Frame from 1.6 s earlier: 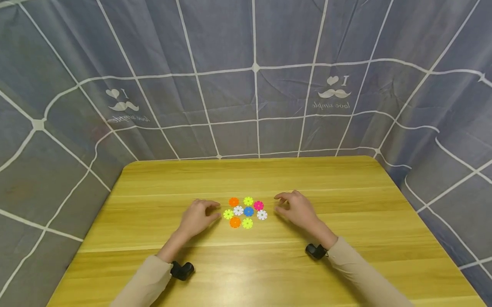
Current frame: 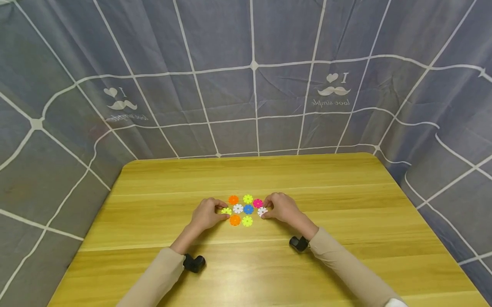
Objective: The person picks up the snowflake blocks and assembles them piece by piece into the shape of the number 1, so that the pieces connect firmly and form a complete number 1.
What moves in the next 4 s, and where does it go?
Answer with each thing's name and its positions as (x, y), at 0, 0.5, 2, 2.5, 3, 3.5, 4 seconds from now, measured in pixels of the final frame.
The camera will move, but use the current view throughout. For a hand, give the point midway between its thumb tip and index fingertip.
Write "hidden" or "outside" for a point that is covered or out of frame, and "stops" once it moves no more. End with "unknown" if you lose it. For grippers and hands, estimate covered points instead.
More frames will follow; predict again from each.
yellow snowflake block: (226, 211) (226, 210) (230, 204) (235, 204) (238, 204) stops
white snowflake block: (262, 211) (263, 212) (259, 201) (256, 196) (251, 196) (248, 198) (247, 199)
left hand: (227, 213) (226, 210) (228, 205) (233, 205) (236, 203) stops
right hand: (260, 213) (260, 214) (257, 199) (255, 195) (250, 195) (247, 197) (246, 197)

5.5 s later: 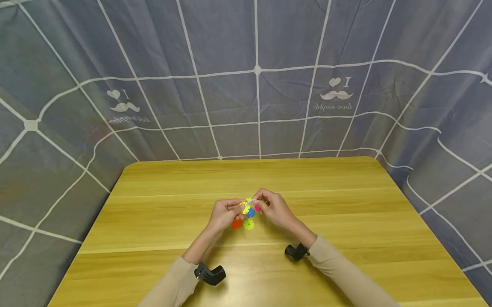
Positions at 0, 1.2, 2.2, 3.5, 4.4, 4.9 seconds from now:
yellow snowflake block: (245, 207) (244, 207) (237, 212) stops
white snowflake block: (251, 201) (249, 200) (243, 208) stops
pink snowflake block: (258, 208) (258, 208) (258, 208) (262, 207) (259, 200) (254, 196)
right hand: (251, 203) (249, 199) (253, 204) (260, 208) (257, 199) (252, 194)

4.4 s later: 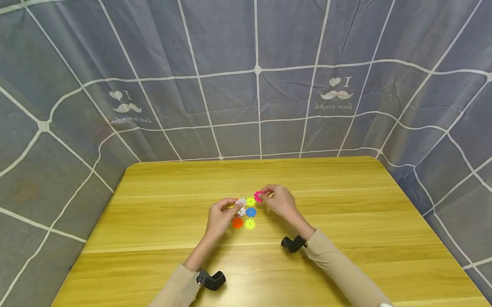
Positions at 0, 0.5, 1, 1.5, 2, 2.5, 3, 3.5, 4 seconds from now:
pink snowflake block: (258, 197) (253, 192) stops

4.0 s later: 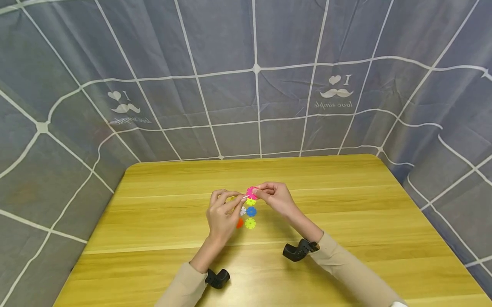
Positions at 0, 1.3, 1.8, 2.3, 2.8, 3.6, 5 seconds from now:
yellow snowflake block: hidden hidden (236, 204) (236, 206) (232, 207) (228, 210) (221, 211)
white snowflake block: (244, 198) (247, 198) (245, 197) (244, 198) (239, 200) (234, 203) (227, 205)
pink snowflake block: (252, 193) (254, 194) (253, 193) (251, 195) (246, 196) (241, 199) (234, 200)
left hand: (242, 197) (246, 196) (244, 197) (245, 199) (245, 198) (239, 200) (232, 201)
right hand: (251, 192) (254, 195) (253, 192) (253, 194) (248, 196) (247, 198) (248, 219)

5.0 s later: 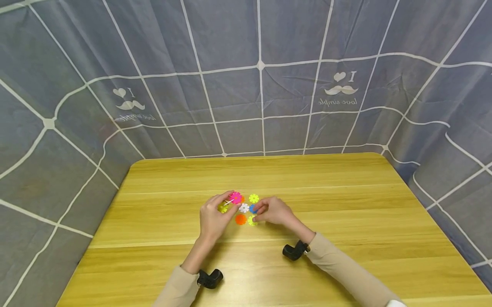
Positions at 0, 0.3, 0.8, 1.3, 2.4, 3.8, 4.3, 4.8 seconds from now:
yellow snowflake block: (224, 208) (223, 208) (223, 205) (226, 205) (228, 207) (231, 206) (233, 204) (229, 207)
white snowflake block: (229, 202) (228, 202) (229, 200) (230, 200) (233, 201) stops
pink snowflake block: (236, 198) (234, 198) (235, 195) (237, 196) (240, 197) (245, 197) stops
yellow snowflake block: (252, 220) (253, 220) (253, 220) (255, 221) (256, 195) (253, 190) stops
right hand: (250, 217) (250, 221) (250, 223) (252, 224) (255, 194) (253, 188) stops

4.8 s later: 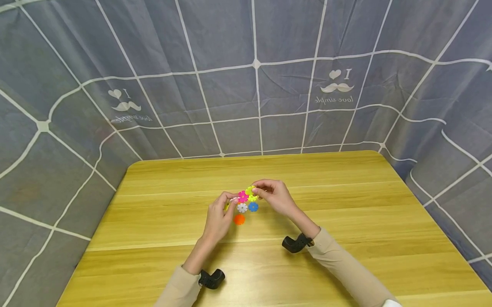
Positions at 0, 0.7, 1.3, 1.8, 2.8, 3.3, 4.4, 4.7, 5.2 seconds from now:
pink snowflake block: (243, 197) (244, 198) (246, 197) (247, 193) (242, 197) hidden (229, 200) stops
yellow snowflake block: (251, 190) (251, 191) (253, 191) (254, 187) (248, 191) (242, 194) (233, 190) stops
right hand: (249, 189) (249, 190) (252, 192) (254, 186) (249, 190) (243, 193) (246, 204) (249, 205) (249, 208)

